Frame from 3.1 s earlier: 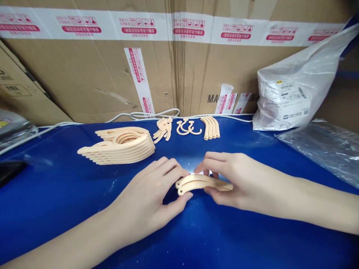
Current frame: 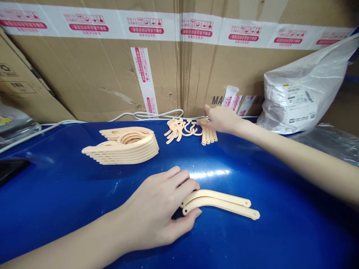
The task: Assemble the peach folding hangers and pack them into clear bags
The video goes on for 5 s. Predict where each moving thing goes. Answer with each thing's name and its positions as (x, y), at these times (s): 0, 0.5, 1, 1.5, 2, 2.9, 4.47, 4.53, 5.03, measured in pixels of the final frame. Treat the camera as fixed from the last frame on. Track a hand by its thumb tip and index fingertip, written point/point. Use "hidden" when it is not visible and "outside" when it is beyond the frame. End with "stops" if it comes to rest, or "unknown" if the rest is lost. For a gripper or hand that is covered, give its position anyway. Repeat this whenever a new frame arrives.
peach hanger hook: (186, 131) (185, 131) (184, 139) (183, 166) (182, 166) (191, 171) stops
left hand: (197, 208)/(198, 199) (196, 208)/(197, 199) (197, 208)/(194, 198) (190, 204)/(180, 207) (197, 205)/(183, 206) (173, 138)/(171, 146) (210, 166)/(211, 176) (209, 164)/(210, 174) (199, 136)/(190, 142)
right hand: (196, 122)/(204, 114) (189, 134)/(191, 135) (191, 147)/(192, 148) (192, 178)/(194, 177) (192, 183)/(193, 180) (233, 161)/(228, 166) (237, 149)/(233, 145) (237, 150)/(234, 147) (240, 158)/(239, 160)

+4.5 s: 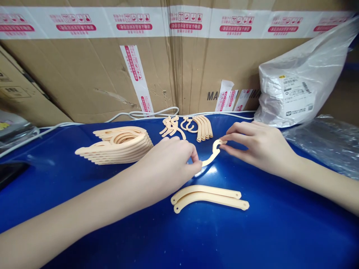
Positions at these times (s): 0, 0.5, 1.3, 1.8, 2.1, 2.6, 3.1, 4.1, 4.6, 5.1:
peach hanger hook: (177, 169) (177, 169) (177, 169) (177, 169) (177, 169) (177, 169) (177, 169) (181, 172) (179, 169) (184, 162)
small peach hanger clip piece: (213, 155) (213, 158) (209, 158) (203, 157) stops
small peach hanger clip piece: hidden hidden (186, 113) (212, 152) (214, 155) (210, 158) (208, 160) (206, 160) (207, 160) (204, 158)
left hand: (194, 161)/(194, 171) (187, 133)/(179, 140) (185, 129)/(179, 136) (196, 163)/(191, 173) (197, 167)/(191, 176) (194, 167)/(199, 158) (194, 170)/(197, 164) (183, 171)/(180, 171) (180, 165)/(174, 170) (173, 163)/(174, 167)
right hand: (223, 145)/(222, 143) (228, 154)/(228, 156) (226, 152)/(224, 154) (227, 148)/(228, 141) (231, 147)/(229, 139) (225, 152)/(225, 154) (219, 153)/(215, 151) stops

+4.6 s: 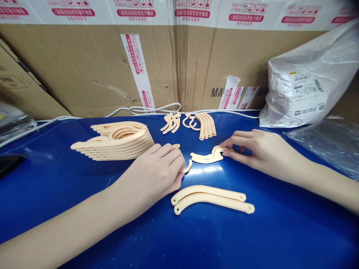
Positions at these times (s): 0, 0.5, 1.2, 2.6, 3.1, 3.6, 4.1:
peach curved hanger arm: (213, 200) (213, 200) (213, 200) (213, 200) (215, 201) (203, 177) (165, 162)
peach hanger hook: (182, 169) (189, 162) (224, 184) (214, 140) (213, 144) (215, 141) (216, 136)
left hand: (183, 164)/(177, 169) (176, 162)/(177, 167) (193, 181)/(196, 179) (200, 199)/(193, 193) (195, 201)/(186, 205) (195, 160)/(196, 166) (188, 150)/(182, 169)
right hand: (226, 151)/(220, 149) (228, 153)/(220, 151) (228, 192)/(222, 185) (223, 161)/(220, 155) (222, 169)/(212, 149) (224, 166)/(214, 147) (222, 159)/(214, 146)

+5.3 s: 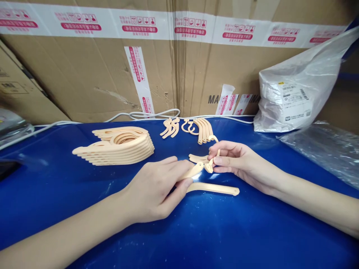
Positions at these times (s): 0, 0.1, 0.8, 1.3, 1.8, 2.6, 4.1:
peach hanger hook: (215, 141) (215, 143) (218, 144) (221, 145) (222, 146) (224, 145) (221, 148)
left hand: (189, 180)/(190, 183) (188, 181)/(192, 183) (191, 177)/(198, 172) (189, 177)/(198, 172) (190, 177)/(199, 171) (191, 178)/(200, 170) (194, 180)/(202, 172)
right hand: (214, 162)/(211, 152) (213, 162)/(210, 152) (213, 164)/(209, 162) (215, 164)/(210, 165) (216, 165)/(211, 167) (216, 166)/(216, 168) (214, 166)/(212, 168)

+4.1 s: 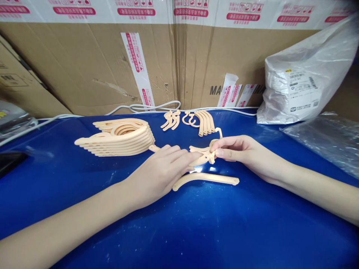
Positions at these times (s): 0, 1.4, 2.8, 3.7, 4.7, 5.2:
peach curved hanger arm: (181, 160) (175, 162) (161, 188) (155, 185) (159, 192) (161, 189)
peach curved hanger arm: (205, 177) (205, 177) (205, 176) (219, 163) (219, 168) (219, 174)
peach hanger hook: (220, 134) (222, 134) (191, 128) (184, 129) (187, 134) (189, 131)
left hand: (192, 167)/(201, 159) (187, 164)/(197, 156) (196, 155)/(197, 162) (190, 149)/(192, 147) (195, 159)/(193, 158) (194, 159)/(192, 159)
right hand: (213, 153)/(211, 156) (211, 152)/(210, 156) (208, 179)/(203, 176) (214, 166)/(213, 167) (211, 171)/(208, 166) (213, 175)/(209, 170)

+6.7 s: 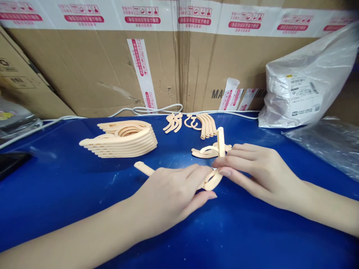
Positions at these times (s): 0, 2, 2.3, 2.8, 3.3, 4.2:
peach curved hanger arm: (171, 181) (223, 171) (225, 174) (217, 182) (224, 173) (225, 178)
peach curved hanger arm: (222, 152) (219, 147) (221, 146) (219, 144) (225, 139) (227, 139)
peach hanger hook: (209, 176) (216, 153) (215, 152) (214, 154) (220, 148) (222, 150)
small peach hanger clip piece: (206, 151) hidden hidden hidden hidden (172, 165)
small peach hanger clip piece: (209, 155) hidden (169, 168) (179, 166) (189, 163) (193, 179)
right hand: (222, 170)/(215, 171) (220, 157)/(219, 154) (215, 177)/(218, 179) (212, 187)/(214, 185) (215, 178)/(209, 172) (215, 183)/(212, 176)

